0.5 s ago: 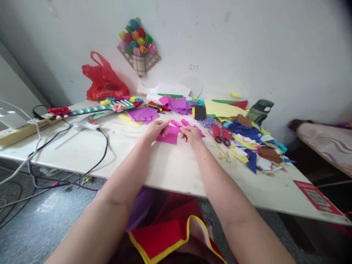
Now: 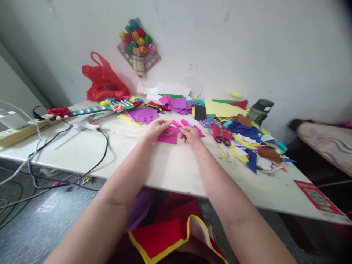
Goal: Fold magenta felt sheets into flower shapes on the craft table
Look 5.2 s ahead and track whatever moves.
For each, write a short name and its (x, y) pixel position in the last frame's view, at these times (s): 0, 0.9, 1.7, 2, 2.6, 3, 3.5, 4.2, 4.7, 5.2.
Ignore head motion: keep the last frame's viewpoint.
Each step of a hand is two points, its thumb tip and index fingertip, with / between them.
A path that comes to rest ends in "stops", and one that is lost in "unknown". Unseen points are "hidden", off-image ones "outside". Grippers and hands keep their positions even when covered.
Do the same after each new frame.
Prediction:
small crimped magenta petal: (174, 130) (174, 134) (174, 134) (174, 132) (174, 131) (175, 131) (173, 130) (172, 129) (181, 123) (186, 131)
thin wooden stick: (172, 126) hidden hidden hidden hidden hidden (170, 125) (170, 123) (166, 122) (162, 120)
left hand: (173, 123)/(169, 126) (177, 132)/(171, 133) (178, 131)/(171, 132) (175, 127)/(169, 130) (174, 127)/(170, 130) (174, 126)/(170, 129) (173, 123)/(168, 129) (172, 123)/(168, 127) (170, 122)/(167, 124) (165, 119)/(165, 120)
right hand: (178, 127)/(180, 133) (175, 132)/(179, 139) (176, 132)/(179, 138) (175, 130)/(180, 137) (176, 130)/(179, 137) (176, 129)/(177, 136) (175, 131)/(177, 136) (174, 132)/(176, 130) (183, 128)/(183, 128) (188, 133)/(186, 131)

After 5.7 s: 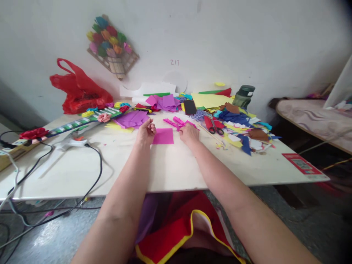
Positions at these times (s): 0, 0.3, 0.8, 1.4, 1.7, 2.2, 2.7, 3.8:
magenta square sheet: (163, 136) (163, 136) (161, 135) (164, 137) (169, 143) (169, 141) (168, 134) (169, 141)
thin wooden stick: (151, 120) (149, 119) (150, 119) (148, 119) hidden hidden hidden (168, 130)
left hand: (152, 118)/(152, 120) (151, 118)/(151, 120) (151, 118)/(151, 119) (149, 118)/(150, 120) (162, 120)/(161, 123) (171, 125)/(172, 130) (170, 125)/(173, 126) (169, 131)/(166, 131)
right hand: (180, 131)/(180, 131) (171, 135)/(171, 134) (169, 137)/(169, 139) (174, 125)/(175, 132) (180, 121)/(179, 131) (184, 119)/(181, 130) (184, 119)/(183, 130) (174, 129)/(176, 131)

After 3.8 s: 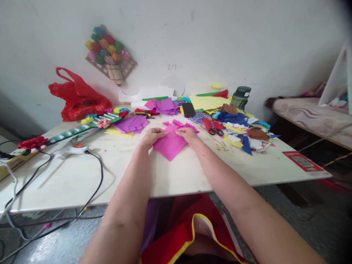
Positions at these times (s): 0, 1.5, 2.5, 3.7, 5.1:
right hand: (174, 132)/(176, 134) (173, 134)/(173, 137) (177, 126)/(175, 125) (170, 135)/(174, 138) (174, 134)/(174, 130)

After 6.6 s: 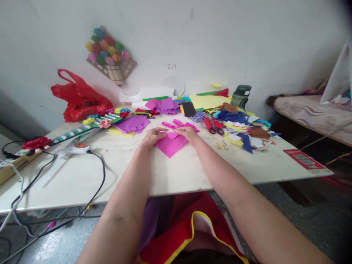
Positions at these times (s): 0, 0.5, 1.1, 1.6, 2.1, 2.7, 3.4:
left hand: (168, 136)/(168, 131) (168, 136)/(169, 131) (172, 135)/(170, 137) (171, 136)/(169, 138) (172, 138)/(169, 139) (171, 135)/(165, 139) (169, 132)/(166, 135)

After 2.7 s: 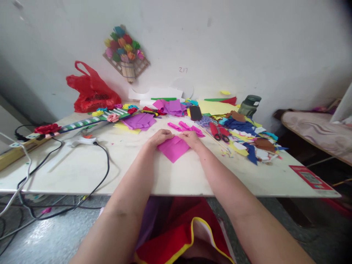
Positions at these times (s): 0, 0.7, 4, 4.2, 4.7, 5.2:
right hand: (177, 135)/(180, 139) (179, 132)/(179, 133) (178, 136)/(178, 125) (178, 136)/(178, 128) (178, 135)/(179, 134) (177, 135)/(177, 136)

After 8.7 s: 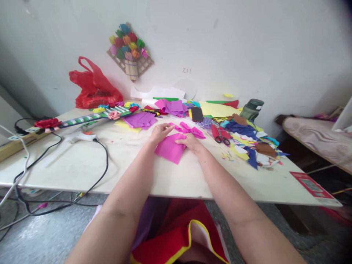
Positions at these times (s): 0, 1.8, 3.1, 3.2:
thin wooden stick: (173, 127) hidden (178, 135) (178, 135)

